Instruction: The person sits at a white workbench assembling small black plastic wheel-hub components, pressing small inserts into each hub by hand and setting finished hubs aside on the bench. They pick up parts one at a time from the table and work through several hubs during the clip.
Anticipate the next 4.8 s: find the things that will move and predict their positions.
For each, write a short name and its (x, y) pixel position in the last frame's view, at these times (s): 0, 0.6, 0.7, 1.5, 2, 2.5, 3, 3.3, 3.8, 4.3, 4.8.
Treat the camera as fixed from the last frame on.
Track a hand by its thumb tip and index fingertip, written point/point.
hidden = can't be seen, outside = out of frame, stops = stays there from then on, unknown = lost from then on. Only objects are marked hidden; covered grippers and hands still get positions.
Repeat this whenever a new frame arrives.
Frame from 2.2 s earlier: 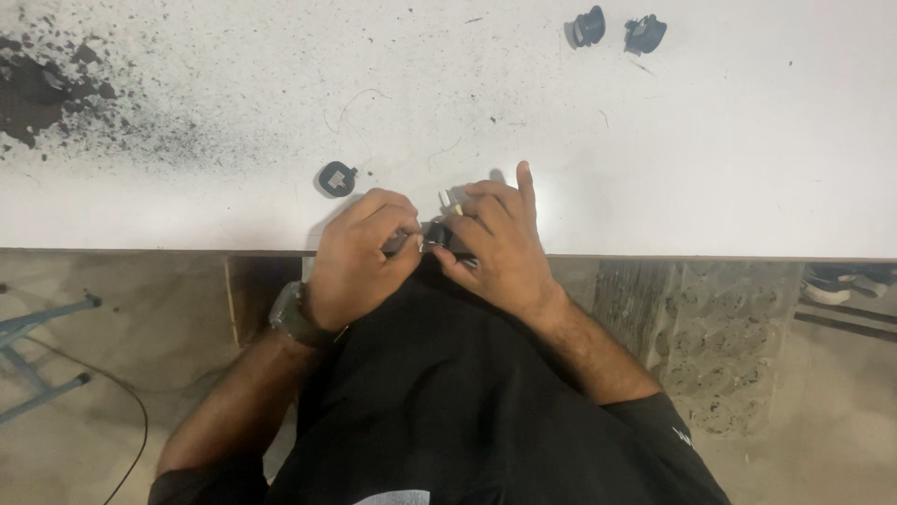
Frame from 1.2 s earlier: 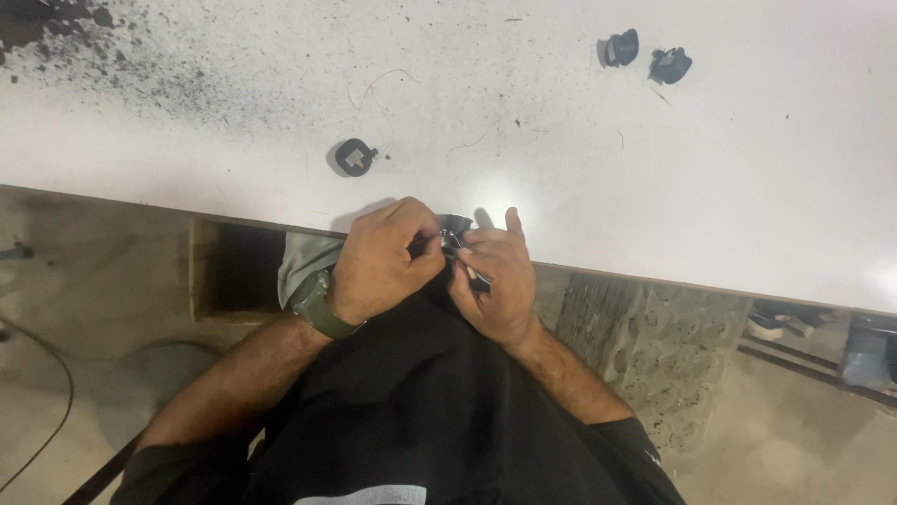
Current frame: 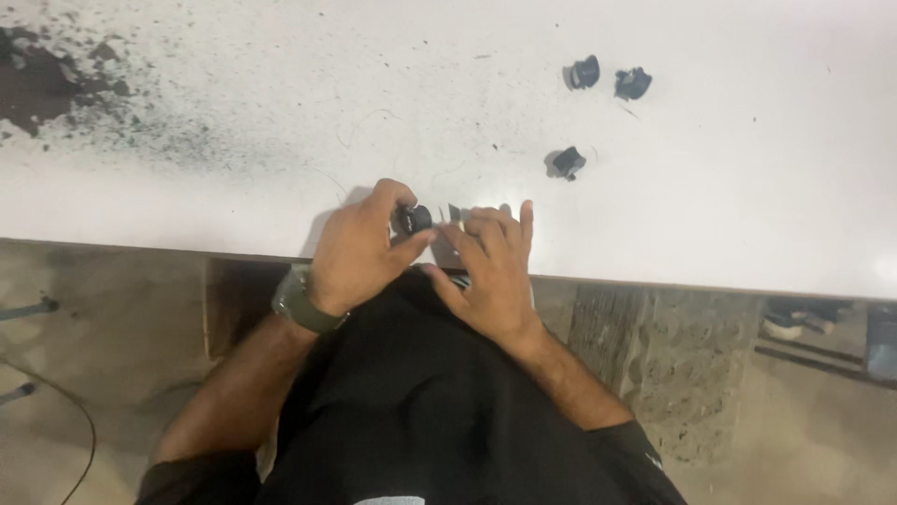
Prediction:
small metal blade tool: (455, 215) (452, 214) (454, 218) (450, 284) (446, 280) (443, 277) (444, 281) (433, 274) (438, 245) (444, 217) (446, 220)
small black bobbin: (412, 219) (435, 239) (440, 243) (428, 247) (423, 239) (422, 242) stops
left hand: (425, 234)/(404, 205) (417, 253)/(429, 229) (416, 256)/(423, 238) (414, 259)/(413, 249) (409, 256)/(415, 244) (407, 260)/(406, 255) (408, 254)/(404, 252) (409, 257)/(407, 255) (408, 257)/(405, 252) (398, 256)/(398, 246) (396, 261)/(399, 256)
right hand: (438, 269)/(447, 230) (431, 261)/(441, 225) (430, 261)/(442, 228) (439, 277)/(444, 267) (437, 276)/(442, 269) (431, 273)/(436, 264) (433, 276)/(436, 268) (433, 277)/(435, 275) (436, 268)/(431, 268) (419, 263)/(428, 232) (420, 265)/(432, 238)

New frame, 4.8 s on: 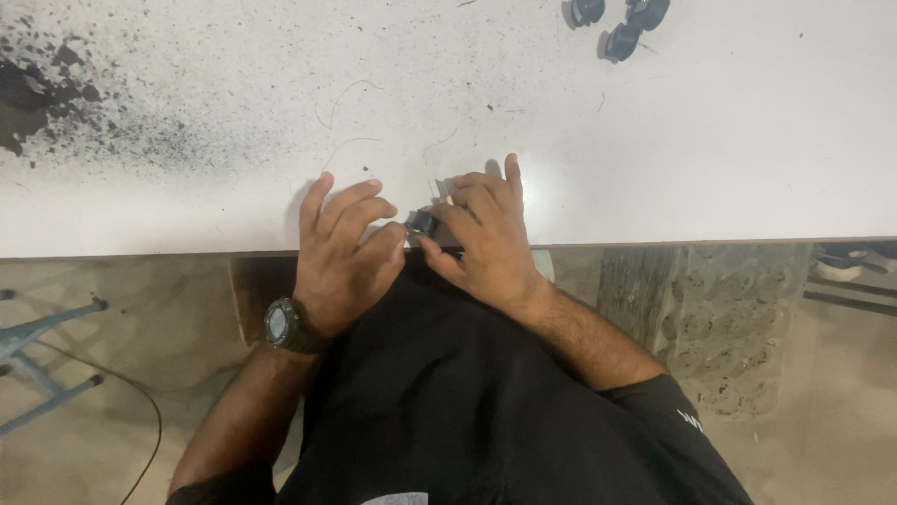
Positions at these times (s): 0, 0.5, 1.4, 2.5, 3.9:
small metal blade tool: (446, 192) (440, 192) (459, 259) (489, 185) (473, 257)
small black bobbin: (419, 223) (424, 225) (440, 222) (590, 57) (590, 57)
small black bobbin: hidden hidden hidden (178, 103) (444, 220)
left hand: (398, 241)/(398, 237) (408, 237)/(405, 225) (417, 237)/(406, 232) (202, 105)/(168, 80) (430, 242)/(429, 235)
right hand: (423, 243)/(433, 214) (428, 247)/(431, 214) (448, 250)/(444, 240) (498, 198)/(489, 186) (455, 248)/(461, 241)

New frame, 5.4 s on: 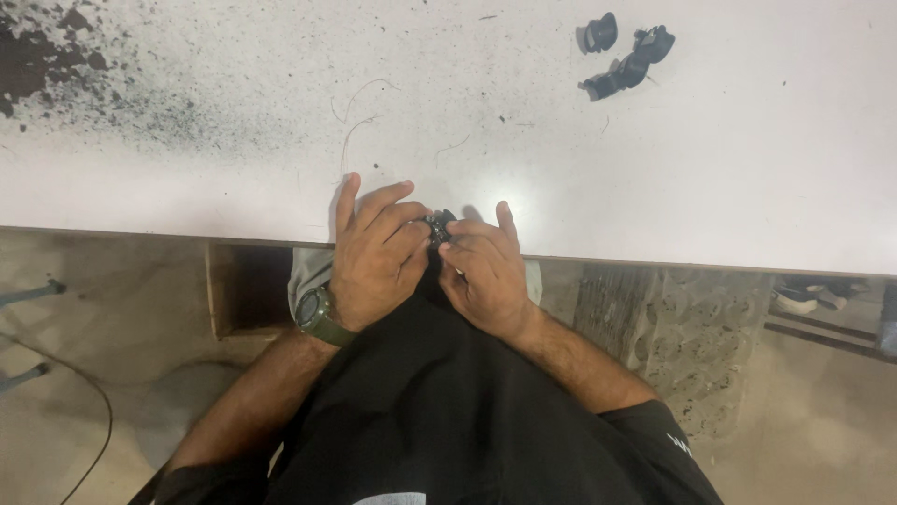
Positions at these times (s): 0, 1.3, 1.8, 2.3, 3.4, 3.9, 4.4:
small metal blade tool: hidden (455, 209) (467, 206) (465, 271) hidden hidden (719, 157)
small black bobbin: (600, 34) (600, 34) (600, 34) (600, 34) (638, 8) hidden hidden
left hand: (425, 239)/(427, 234) (410, 245)/(411, 237) (415, 245)/(404, 240) (429, 247)/(418, 242) (307, 252)/(308, 245) unknown
right hand: (448, 248)/(446, 254) (434, 257)/(442, 225) (447, 250)/(454, 228) (451, 263)/(457, 253) (576, 68)/(588, 57) (543, 167)/(553, 167) (717, 158)/(718, 145)

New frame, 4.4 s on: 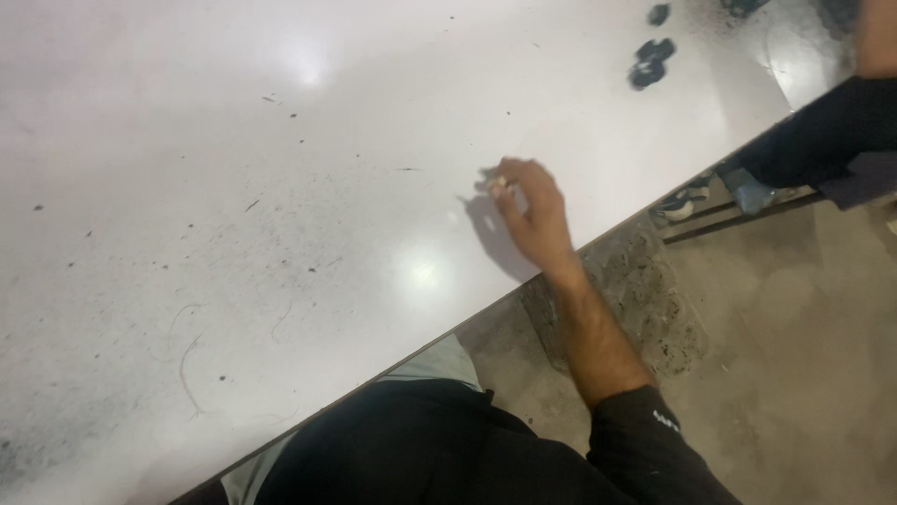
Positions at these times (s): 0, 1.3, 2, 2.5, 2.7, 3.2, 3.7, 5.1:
small metal blade tool: (496, 182) (344, 344) (361, 320) (349, 357) (342, 370) (339, 374) (335, 372) (334, 353)
black spoked hub with metal center: hidden (122, 389) (283, 365) (302, 369) (303, 372) (296, 375) (299, 374) (292, 379)
black spoked hub with metal center: hidden (52, 325) (187, 273) stops
left hand: (173, 471)/(151, 466) (147, 309)/(20, 273) (312, 403)/(241, 331) (309, 376)/(290, 356) (305, 376)/(289, 366) (301, 377)/(289, 368) (305, 373)/(294, 372) (286, 383)/(277, 366)
right hand: (496, 184)/(490, 175) (345, 348)/(341, 341) (364, 335)/(369, 316) (349, 359)/(351, 342) (340, 371)/(337, 358) (333, 370)/(325, 363) (329, 371)/(326, 361) (331, 356)/(324, 348)

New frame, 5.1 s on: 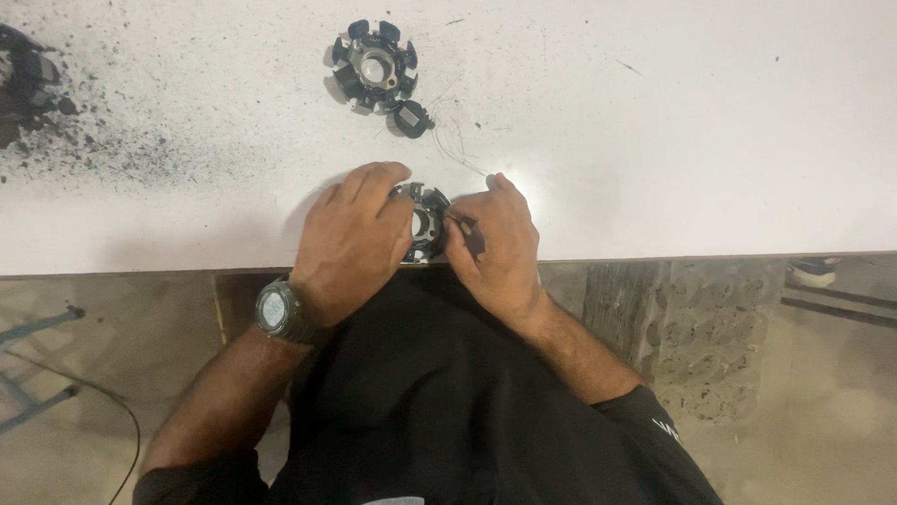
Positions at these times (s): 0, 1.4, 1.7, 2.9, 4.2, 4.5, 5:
small metal blade tool: (460, 222) (448, 247) (449, 249) (567, 174) (452, 248) (452, 244) (451, 252)
black spoked hub with metal center: (413, 223) (410, 228) (411, 229) (551, 180) (543, 180) stops
black spoked hub with metal center: (374, 66) (374, 66) (374, 66) (342, 139) (412, 230) stops
left hand: (406, 224)/(407, 204) (403, 232)/(398, 221) (406, 233)/(399, 222) (362, 198)/(363, 70) (422, 242)/(417, 228) (420, 231)/(414, 222) (418, 228)/(412, 223)
right hand: (453, 223)/(456, 212) (439, 242)/(444, 235) (440, 244)/(443, 237) (564, 178)/(575, 169) (441, 240)/(444, 229) stops

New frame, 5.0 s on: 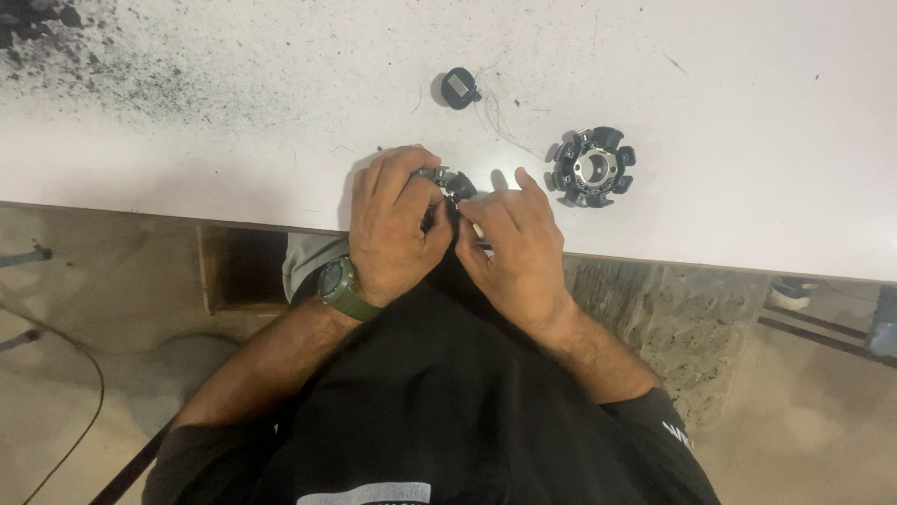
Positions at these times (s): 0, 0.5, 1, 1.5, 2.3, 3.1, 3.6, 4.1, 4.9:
small metal blade tool: (474, 234) (480, 213) (480, 212) (476, 213) (469, 242) (496, 225) (599, 172) (603, 173) (475, 220)
black spoked hub with metal center: (439, 205) (436, 205) (439, 212) (434, 213) (435, 217) (468, 210) (583, 176) (585, 173) (592, 174)
black spoked hub with metal center: hidden hidden hidden hidden hidden outside (178, 72) (442, 209) (439, 199)
left hand: (440, 206)/(436, 199) (430, 191)/(432, 170) (426, 201)/(427, 183) (418, 206)/(416, 198) (416, 205)/(413, 196) (344, 127)/(332, 122) (260, 92)/outside (470, 256)/(481, 141) (435, 201)/(432, 187)
right hand: (466, 222)/(468, 208) (472, 205)/(480, 193) (466, 207)/(473, 195) (465, 207)/(472, 195) (449, 230)/(456, 219) (483, 210)/(487, 204) (596, 177)/(611, 166) (600, 178)/(615, 172) (465, 213)/(471, 202)

